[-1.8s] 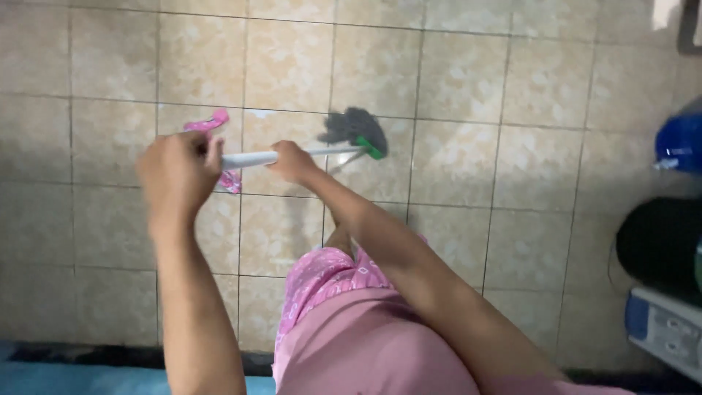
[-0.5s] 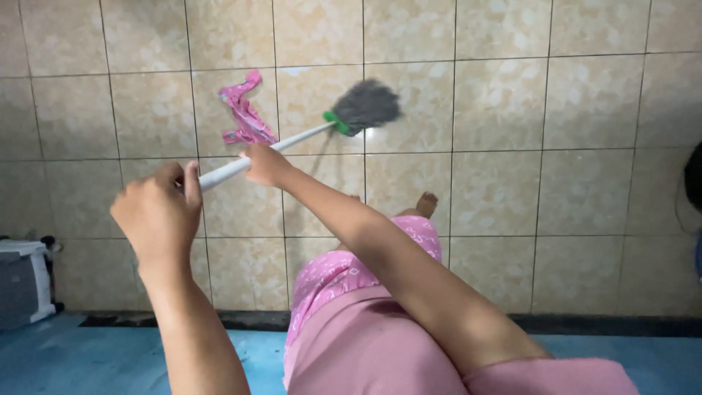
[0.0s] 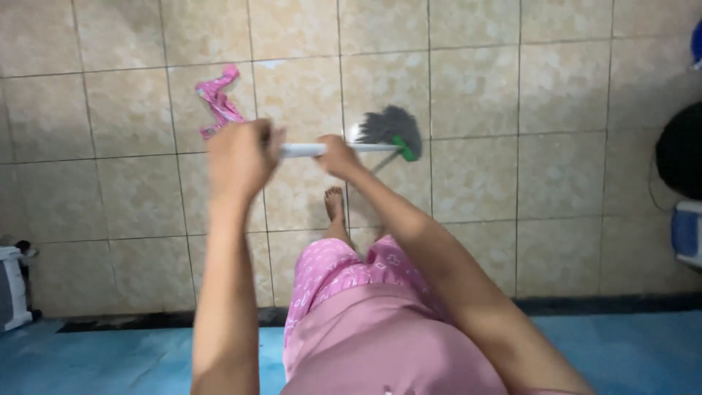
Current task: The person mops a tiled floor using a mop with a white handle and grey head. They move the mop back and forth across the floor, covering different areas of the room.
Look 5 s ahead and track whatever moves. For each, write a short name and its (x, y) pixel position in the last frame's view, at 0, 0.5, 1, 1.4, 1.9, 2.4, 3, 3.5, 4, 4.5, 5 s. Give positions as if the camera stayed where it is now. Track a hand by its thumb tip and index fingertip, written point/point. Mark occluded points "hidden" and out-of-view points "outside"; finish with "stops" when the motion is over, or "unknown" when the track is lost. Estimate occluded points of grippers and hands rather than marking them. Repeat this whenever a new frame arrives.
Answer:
mop with white handle and grey head: (366, 147) (493, 210) (291, 163) (249, 171) (420, 236) (400, 234) (255, 70) (271, 251) (208, 123) outside (137, 190)
left hand: (282, 135)/(270, 147) (444, 207)/(440, 206) (170, 169)/(155, 172) (102, 172)/(81, 190) (377, 200)/(377, 202) (348, 180)/(344, 178) outside (231, 205)/(228, 202) (117, 20)/(114, 14) outside (74, 118)/(69, 115)
right hand: (315, 156)/(312, 151) (447, 204)/(448, 205) (236, 168)/(236, 164) (184, 177)/(181, 180) (382, 205)/(396, 196) (367, 191)/(371, 197) (210, 22)/(217, 28) (273, 217)/(293, 221) (211, 91)/(214, 91) outside (170, 158)/(188, 159)

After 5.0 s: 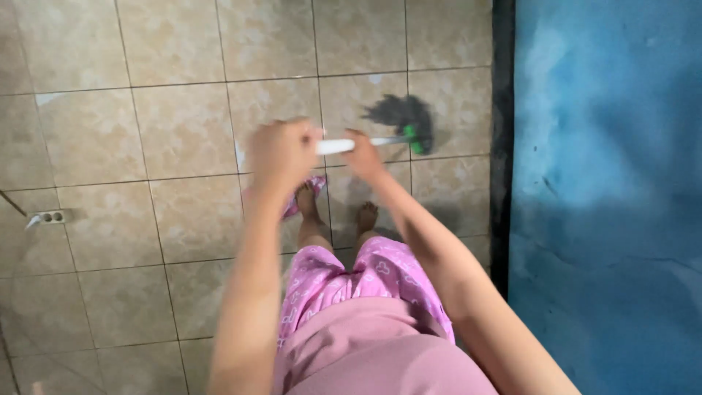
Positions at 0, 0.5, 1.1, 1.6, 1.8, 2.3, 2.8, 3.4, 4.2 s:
mop with white handle and grey head: (382, 142) (412, 189) (118, 297) (275, 298) (374, 294) (365, 323) (138, 389) (304, 350) outside
left hand: (314, 133)/(311, 141) (342, 211)/(339, 211) outside (180, 356)/(178, 361) (318, 336)/(320, 330) (292, 368)/(287, 364) outside outside outside
right hand: (344, 148)/(344, 136) (367, 197)/(365, 196) (95, 324)/(100, 324) (241, 298)/(235, 284) (343, 275)/(348, 277) (324, 315)/(327, 313) outside (262, 340)/(261, 334) (418, 372)/(417, 381)

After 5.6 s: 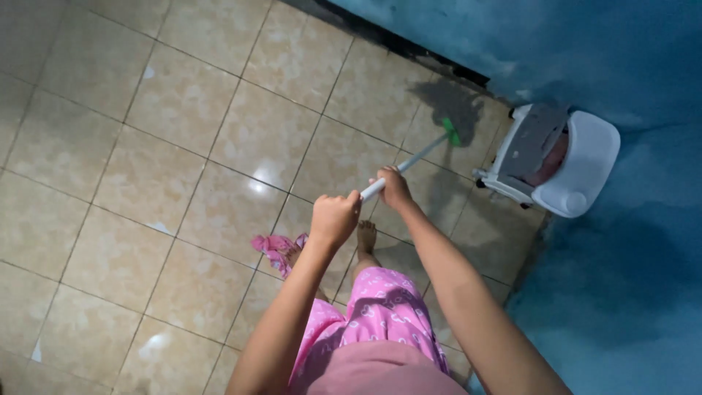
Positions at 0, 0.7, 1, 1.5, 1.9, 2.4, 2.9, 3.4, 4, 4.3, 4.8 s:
mop with white handle and grey head: (415, 159) (210, 282) (192, 321) (420, 339) (469, 375) outside outside outside outside outside outside
left hand: (356, 205)/(353, 205) (98, 388)/outside outside (358, 363)/(362, 353) outside outside outside outside outside outside outside
right hand: (370, 179)/(379, 183) (172, 313)/(174, 314) (160, 350)/(155, 347) (373, 318)/(378, 327) (424, 351)/(432, 363) (215, 393)/outside outside outside outside outside outside

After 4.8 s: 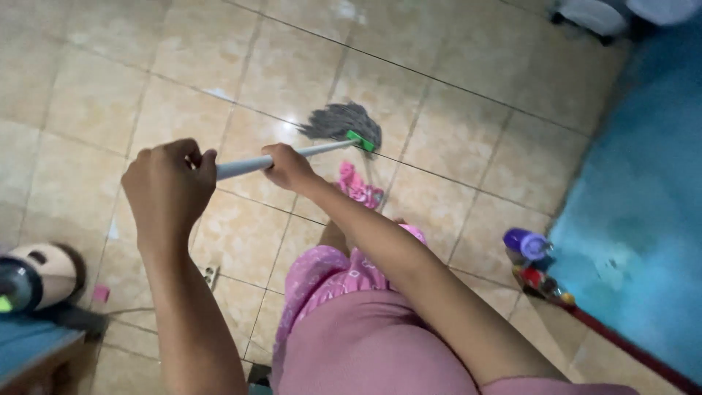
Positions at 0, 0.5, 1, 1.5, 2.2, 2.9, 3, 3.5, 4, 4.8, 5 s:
mop with white handle and grey head: (316, 150) (536, 216) (418, 190) (151, 192) (79, 14) outside outside outside outside outside outside
left hand: (207, 156)/(197, 178) (500, 209)/(500, 205) (348, 201)/(340, 202) (92, 264)/(93, 268) outside/(4, 58) outside outside outside outside outside outside
right hand: (267, 165)/(270, 169) (485, 201)/(484, 206) (367, 187)/(373, 193) (161, 222)/(168, 222) (120, 70)/(122, 67) outside outside outside outside outside outside

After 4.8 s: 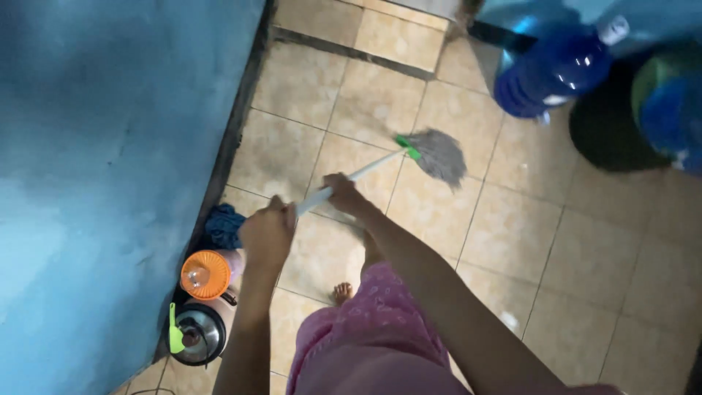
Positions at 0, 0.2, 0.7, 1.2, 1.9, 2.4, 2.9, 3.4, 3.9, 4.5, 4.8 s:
mop with white handle and grey head: (371, 167) (318, 122) (396, 120) (409, 175) (198, 253) (403, 321) (363, 366) outside outside outside outside
left hand: (292, 206)/(281, 211) (256, 176)/(248, 190) (328, 105)/(317, 113) (338, 184)/(332, 183) (79, 317)/(67, 338) (344, 360)/(348, 349) outside outside outside outside outside
right hand: (328, 196)/(322, 189) (287, 170)/(279, 169) (351, 143)/(350, 134) (358, 185)/(371, 189) (170, 272)/(170, 266) (367, 293)/(372, 290) (321, 331)/(330, 328) outside/(147, 385) (303, 394)/(310, 380) (205, 394)/(208, 378) outside

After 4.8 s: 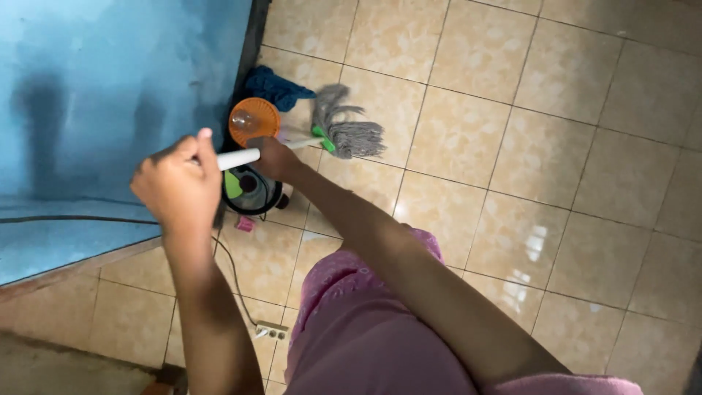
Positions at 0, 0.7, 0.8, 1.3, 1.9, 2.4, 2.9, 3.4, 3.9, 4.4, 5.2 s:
mop with white handle and grey head: (298, 144) (514, 285) (497, 287) (266, 304) (368, 367) (335, 363) outside outside outside outside outside
left hand: (207, 131)/(203, 162) (469, 299)/(467, 298) (440, 308)/(445, 298) (145, 392)/outside (303, 377)/(304, 377) outside outside outside outside outside outside
right hand: (239, 156)/(239, 148) (460, 271)/(466, 257) (444, 271)/(448, 257) (222, 300)/(222, 285) (336, 323)/(343, 311) (305, 326)/(305, 324) outside outside outside outside outside

